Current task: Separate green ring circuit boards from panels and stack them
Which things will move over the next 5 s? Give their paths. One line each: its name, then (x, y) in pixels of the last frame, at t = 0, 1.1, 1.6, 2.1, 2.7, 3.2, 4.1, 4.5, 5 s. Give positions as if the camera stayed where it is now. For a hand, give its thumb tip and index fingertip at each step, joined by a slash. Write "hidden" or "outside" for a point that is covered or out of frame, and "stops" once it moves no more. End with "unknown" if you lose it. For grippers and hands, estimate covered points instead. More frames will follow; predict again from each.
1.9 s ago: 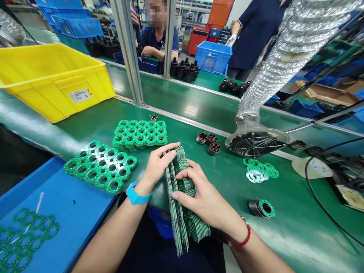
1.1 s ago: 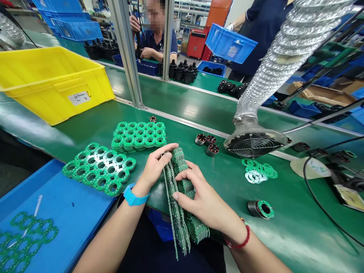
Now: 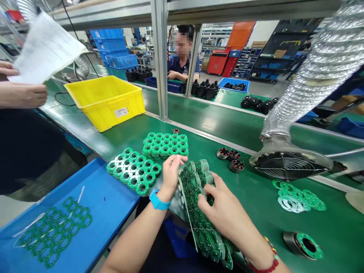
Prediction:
thick stack of green ring circuit board panels: (204, 212) (199, 204) (203, 209) (220, 212) (212, 212) (208, 207) (207, 206) (205, 206) (210, 208)
thin stack of green ring circuit board panels: (134, 170) (134, 171) (131, 179) (194, 192) (194, 193) (188, 192) (189, 197) stops
left hand: (194, 154)/(197, 162) (130, 166)/(132, 167) (128, 175)/(125, 174) unknown
right hand: (214, 193)/(217, 203) (215, 194)/(219, 206) (213, 193)/(218, 204) (223, 189)/(232, 200) (213, 189)/(218, 200) (208, 189)/(211, 201) (213, 191)/(210, 199) (210, 193)/(207, 193) (215, 191)/(212, 184)

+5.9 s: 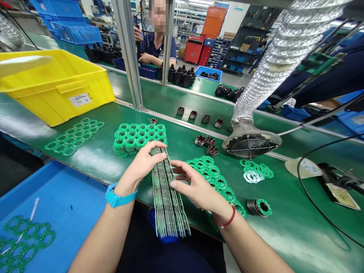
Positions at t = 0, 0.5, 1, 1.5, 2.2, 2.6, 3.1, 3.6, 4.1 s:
thin stack of green ring circuit board panels: (168, 193) (167, 194) (164, 193) (166, 192) (164, 193) (162, 194) (160, 194) (159, 192) (116, 203)
left hand: (178, 153)/(179, 147) (179, 153)/(180, 146) (179, 152)/(180, 144) (180, 151)/(181, 141) (180, 152)/(181, 141) (180, 151)/(180, 141) (179, 151)/(179, 140) (175, 156)/(177, 149) (121, 160)/(110, 157)
right hand: (182, 183)/(180, 162) (186, 181)/(182, 171) (180, 185)/(183, 175) (183, 183)/(183, 170) (178, 184)/(182, 179) (187, 179)/(179, 175) (180, 182)/(180, 175) (188, 178)/(198, 153) (186, 178)/(195, 160)

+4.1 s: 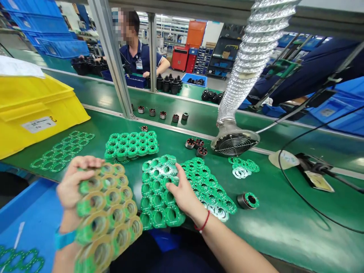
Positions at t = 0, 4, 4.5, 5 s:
handful of small motor stators: hidden (115, 109) (118, 107) (183, 115)
right hand: (180, 182)/(188, 164) (122, 110)/(124, 107) (126, 107)/(127, 104) (187, 112)/(192, 115)

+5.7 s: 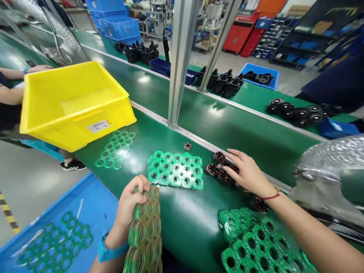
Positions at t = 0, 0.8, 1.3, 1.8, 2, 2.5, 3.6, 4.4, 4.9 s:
thin stack of green ring circuit board panels: (145, 231) (171, 248) (147, 221) (148, 221) (149, 219) (125, 206) (134, 177) (136, 165) (136, 165)
neat stack of green ring circuit board panels: (175, 170) (175, 170) (175, 162) (174, 164) (170, 174) (173, 161) (185, 167) (168, 203) (181, 178)
left hand: (157, 197)/(150, 194) (167, 189)/(165, 188) (139, 183)/(136, 183) (141, 182)/(140, 181) (141, 182)/(139, 181) (134, 161)/(132, 162) (161, 149)/(160, 148) (181, 172)/(183, 161) (184, 160)/(186, 155)
right hand: (238, 168)/(234, 156) (202, 196)/(201, 175) (204, 167)/(208, 164) (202, 165)/(201, 160) (198, 180)/(200, 168) (202, 158)/(201, 159) (212, 171)/(210, 169) (180, 239)/(200, 225) (198, 217)/(212, 196)

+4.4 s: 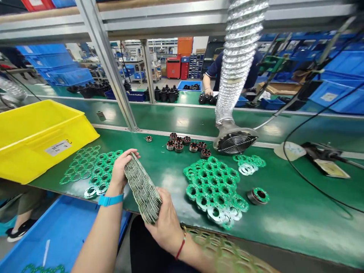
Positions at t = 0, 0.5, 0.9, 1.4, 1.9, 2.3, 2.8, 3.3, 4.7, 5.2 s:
thick stack of green ring circuit board panels: (215, 190) (215, 190) (215, 190) (215, 190) (209, 191) (208, 181) (203, 181) (205, 188) (280, 183) (306, 189)
neat stack of green ring circuit board panels: (142, 188) (151, 167) (149, 167) (145, 163) (147, 160) stops
left hand: (144, 154)/(146, 149) (147, 148)/(149, 146) (155, 142)/(152, 146) (188, 207)/(182, 209) (200, 203)/(196, 203) (197, 175)/(188, 170) (204, 186)/(194, 187) (203, 192)/(199, 185) (204, 181)/(199, 178) (143, 152)/(136, 149)
right hand: (159, 210)/(168, 184) (169, 185)/(178, 167) (165, 170)/(169, 165) (166, 166)/(167, 165) unknown

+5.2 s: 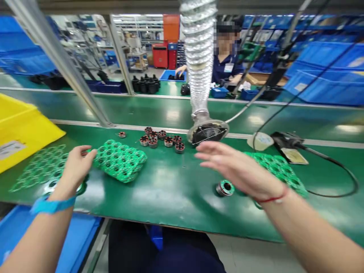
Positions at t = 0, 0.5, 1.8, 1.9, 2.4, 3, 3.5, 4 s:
neat stack of green ring circuit board panels: (119, 160) (118, 164) (144, 187) (144, 190) (141, 193) (146, 192) stops
left hand: (109, 151)/(103, 148) (131, 143)/(126, 149) (155, 146)/(157, 145) (157, 146)/(160, 147) (157, 147)/(161, 145) stops
right hand: (220, 157)/(214, 148) (153, 152)/(153, 154) (154, 181)/(159, 163) (156, 180)/(160, 164) (156, 189)/(160, 164) (156, 190)/(160, 169) (164, 184)/(159, 180) (155, 192)/(159, 183)

